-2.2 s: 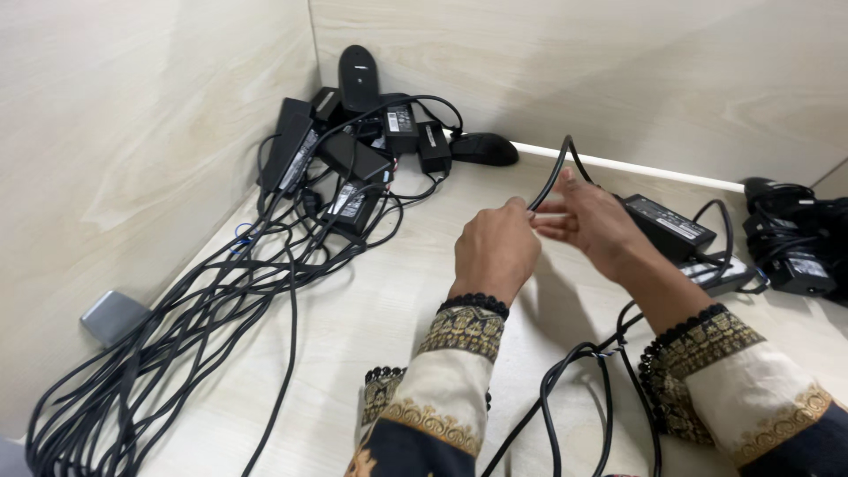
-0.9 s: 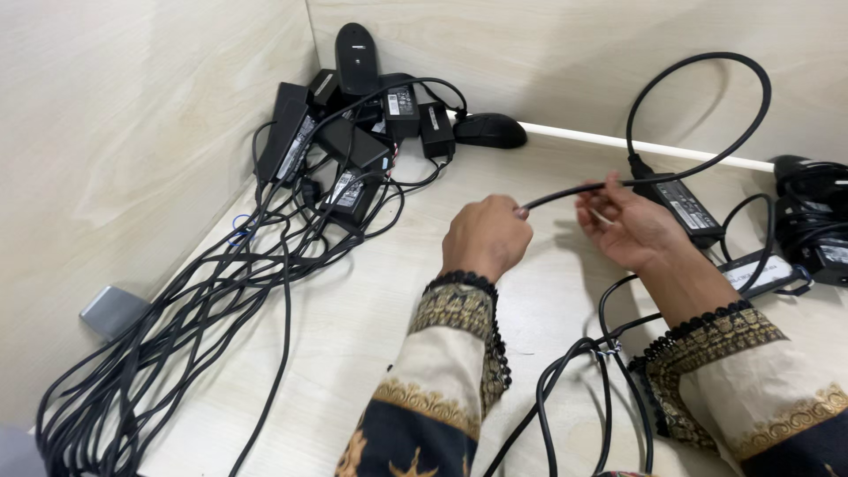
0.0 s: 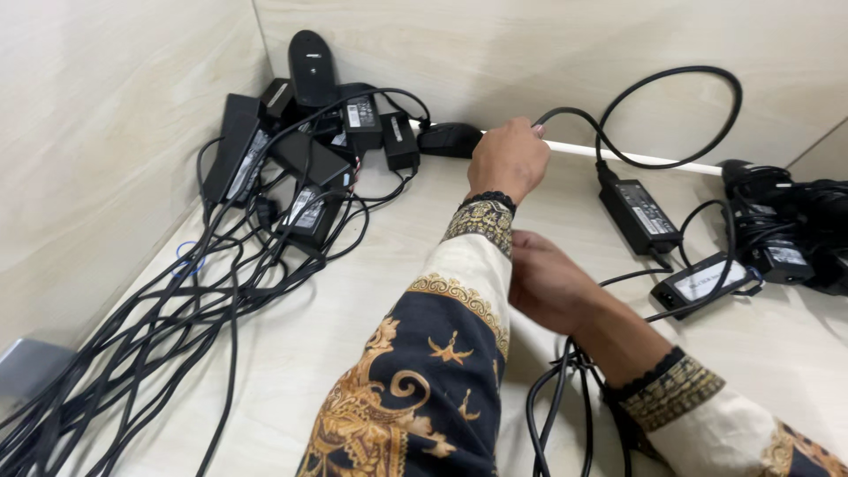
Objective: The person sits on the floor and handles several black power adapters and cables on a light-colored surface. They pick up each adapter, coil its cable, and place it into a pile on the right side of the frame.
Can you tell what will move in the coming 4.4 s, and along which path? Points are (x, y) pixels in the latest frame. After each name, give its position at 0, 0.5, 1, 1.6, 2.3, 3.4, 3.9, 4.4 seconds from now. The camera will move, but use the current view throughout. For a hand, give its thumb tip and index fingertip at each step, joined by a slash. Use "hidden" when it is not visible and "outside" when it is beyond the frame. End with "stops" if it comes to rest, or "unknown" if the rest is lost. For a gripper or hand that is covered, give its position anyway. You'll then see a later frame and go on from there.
black laptop power adapter with thin cable: (640, 216) (640, 216) (640, 216) (640, 216) (612, 225) (461, 197) (410, 180) (448, 207)
thick black power cord with three-pin plug: (623, 158) (546, 180) (473, 229) (634, 95) (569, 141) (379, 299) (389, 303) (428, 389)
left hand: (540, 125)/(534, 142) (499, 301)/(477, 302) (344, 298)/(349, 302) (577, 95)/(601, 56) (422, 190)/(428, 207) (398, 181)/(416, 188) (365, 181)/(375, 197) (507, 245)/(408, 235)
right hand: (499, 236)/(478, 243) (533, 191)/(522, 195) (435, 238)/(422, 251) (641, 128)/(624, 123) (605, 192)/(625, 187) (565, 221)/(549, 216) (606, 183)/(594, 186) (590, 197)/(581, 204)

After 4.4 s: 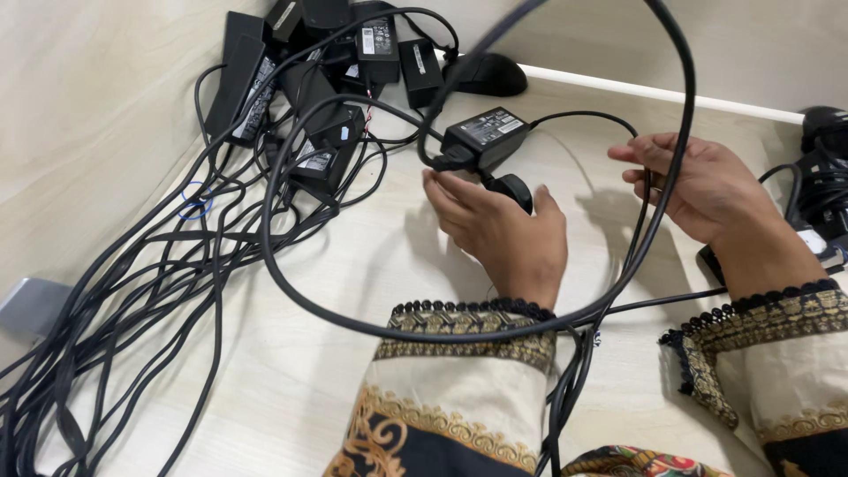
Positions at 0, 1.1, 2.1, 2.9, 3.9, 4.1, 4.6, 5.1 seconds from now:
black laptop power adapter with thin cable: (486, 136) (486, 154) (506, 136) hidden (522, 129) (515, 134) (517, 130) (524, 137)
thick black power cord with three-pin plug: (450, 338) (493, 339) (399, 428) (504, 406) (446, 425) (450, 424) (400, 428) (424, 433)
left hand: (544, 191)/(435, 176) (562, 43)/(569, 97) (595, 118)/(589, 145) (586, 143)/(577, 131) (543, 168)/(512, 140) (571, 155)/(564, 171) (561, 142)/(561, 148) (562, 186)/(555, 195)
right hand: (643, 140)/(630, 148) (641, 112)/(624, 121) (611, 147)/(594, 151) (615, 132)/(582, 134) (616, 120)/(580, 111) (629, 99)/(603, 92) (588, 127)/(562, 140) (725, 70)/(710, 76)

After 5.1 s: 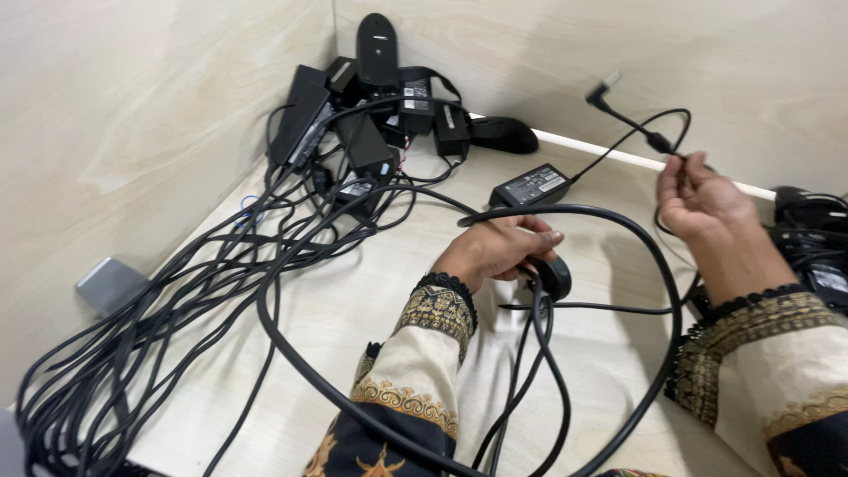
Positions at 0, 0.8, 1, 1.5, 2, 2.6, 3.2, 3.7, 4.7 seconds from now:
black laptop power adapter with thin cable: (530, 189) (530, 197) (558, 204) (561, 200) (551, 197) (560, 190) (587, 195) (578, 205) (564, 224)
thick black power cord with three-pin plug: (424, 453) (404, 472) (434, 471) (457, 438) (458, 443) (459, 441) (461, 422) (459, 446) (462, 442)
left hand: (563, 234)/(555, 241) (491, 217)/(476, 209) (529, 221)/(503, 225) (545, 225)/(516, 230) (546, 228)/(518, 235) (542, 228)/(515, 232) (561, 211)/(543, 215) (551, 227)/(529, 219) (542, 240)/(525, 240)
right hand: (703, 150)/(691, 153) (547, 193)/(523, 219) (553, 192)/(537, 212) (554, 193)/(543, 209) (552, 189)/(542, 205) (558, 186)/(553, 202) (573, 178)/(563, 194) (576, 195)/(563, 223) (556, 267)/(543, 208)

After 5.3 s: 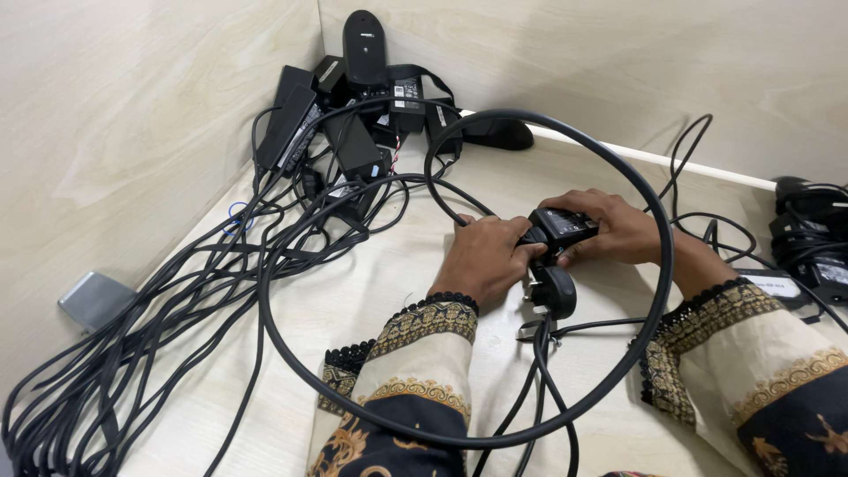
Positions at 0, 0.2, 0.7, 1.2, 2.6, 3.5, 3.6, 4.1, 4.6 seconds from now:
black laptop power adapter with thin cable: (564, 227) (563, 226) (558, 223) (552, 221) (581, 217) (570, 208) (571, 208) (600, 206) (594, 215)
thick black power cord with three-pin plug: (457, 443) (460, 445) (477, 464) (451, 442) (441, 409) (451, 415) (450, 414) (488, 402) (499, 424)
left hand: (540, 242)/(522, 242) (536, 245)/(520, 234) (531, 238)/(516, 221) (525, 228)/(511, 230) (570, 235)/(537, 243) (588, 228)/(566, 255) (587, 228)/(565, 255) (592, 235)/(575, 258) (592, 240)/(569, 254)
right hand: (558, 269)/(540, 207) (555, 267)/(542, 208) (544, 256)/(540, 206) (538, 246)/(543, 200) (595, 181)/(568, 208) (568, 177)/(570, 193) (567, 178)/(565, 196) (611, 171)/(593, 185) (606, 167)/(593, 188)

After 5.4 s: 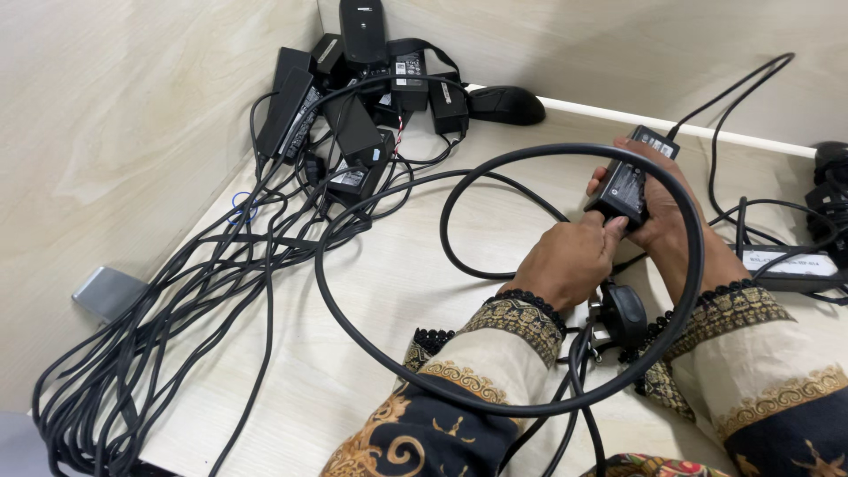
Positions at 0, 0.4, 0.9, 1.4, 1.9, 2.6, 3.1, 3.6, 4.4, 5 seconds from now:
black laptop power adapter with thin cable: (633, 178) (633, 179) (630, 201) (636, 172) (622, 192) (619, 200) (612, 197) (624, 196) (641, 188) (636, 185)
thick black power cord with three-pin plug: (504, 409) (516, 425) (508, 420) (502, 418) (495, 411) (510, 408) (501, 415) (504, 428) (501, 432) (508, 435)
left hand: (621, 218)/(600, 242) (625, 223)/(606, 244) (609, 212)/(615, 248) (624, 211)/(618, 236) (599, 213)/(603, 248) (589, 232)/(565, 245) (602, 225)/(595, 245) (632, 238)/(616, 253) (625, 230)/(619, 217) (617, 221)/(618, 219)
right hand: (622, 140)/(625, 153) (627, 136)/(635, 154) (659, 152)/(632, 177) (647, 116)/(633, 137) (651, 151)/(612, 171) (647, 175)/(602, 182) (638, 176)/(603, 185) (636, 158)/(596, 179) (652, 163)/(621, 170) (653, 158)/(613, 172)

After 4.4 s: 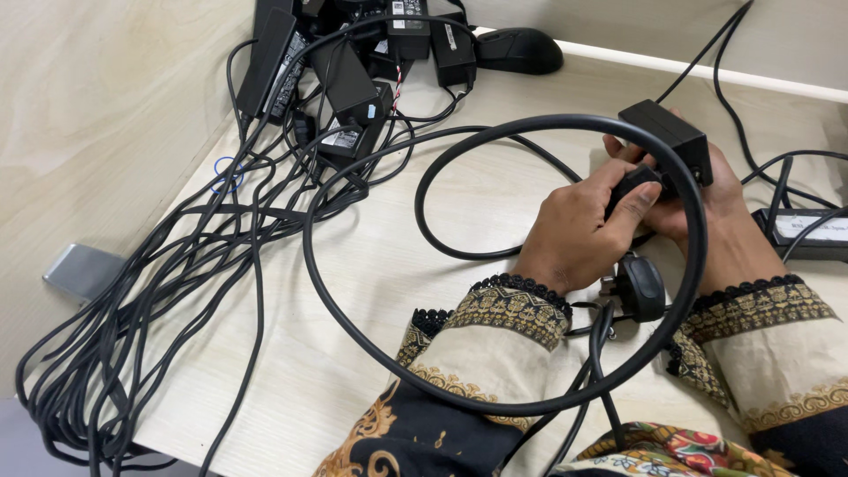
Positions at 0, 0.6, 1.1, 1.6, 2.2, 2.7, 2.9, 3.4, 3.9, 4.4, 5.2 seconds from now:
black laptop power adapter with thin cable: (665, 140) (660, 137) (640, 134) (646, 139) (640, 140) (641, 141) (640, 142) (630, 142) (649, 137) (654, 132) (630, 138)
thick black power cord with three-pin plug: (506, 408) (514, 412) (516, 414) (517, 417) (516, 415) (517, 416) (517, 416) (526, 417) (525, 415) (528, 414) (521, 403)
left hand: (648, 189)/(640, 175) (640, 179)/(639, 177) (643, 190)/(647, 155) (611, 181)/(592, 165) (633, 197)/(603, 197) (607, 194)/(603, 192) (619, 194)/(613, 187) (630, 187)/(589, 171) (629, 188)/(585, 175) (625, 191)/(578, 183) (588, 172)/(561, 153)
right hand: (680, 111)/(643, 120) (681, 105)/(634, 123) (676, 108)/(631, 132) (676, 111)/(627, 133) (673, 105)/(625, 126) (671, 110)/(629, 134) (672, 111)/(629, 129) (658, 113)/(632, 132) (667, 115)/(650, 124) (659, 119)/(649, 123) (644, 128)/(641, 128)

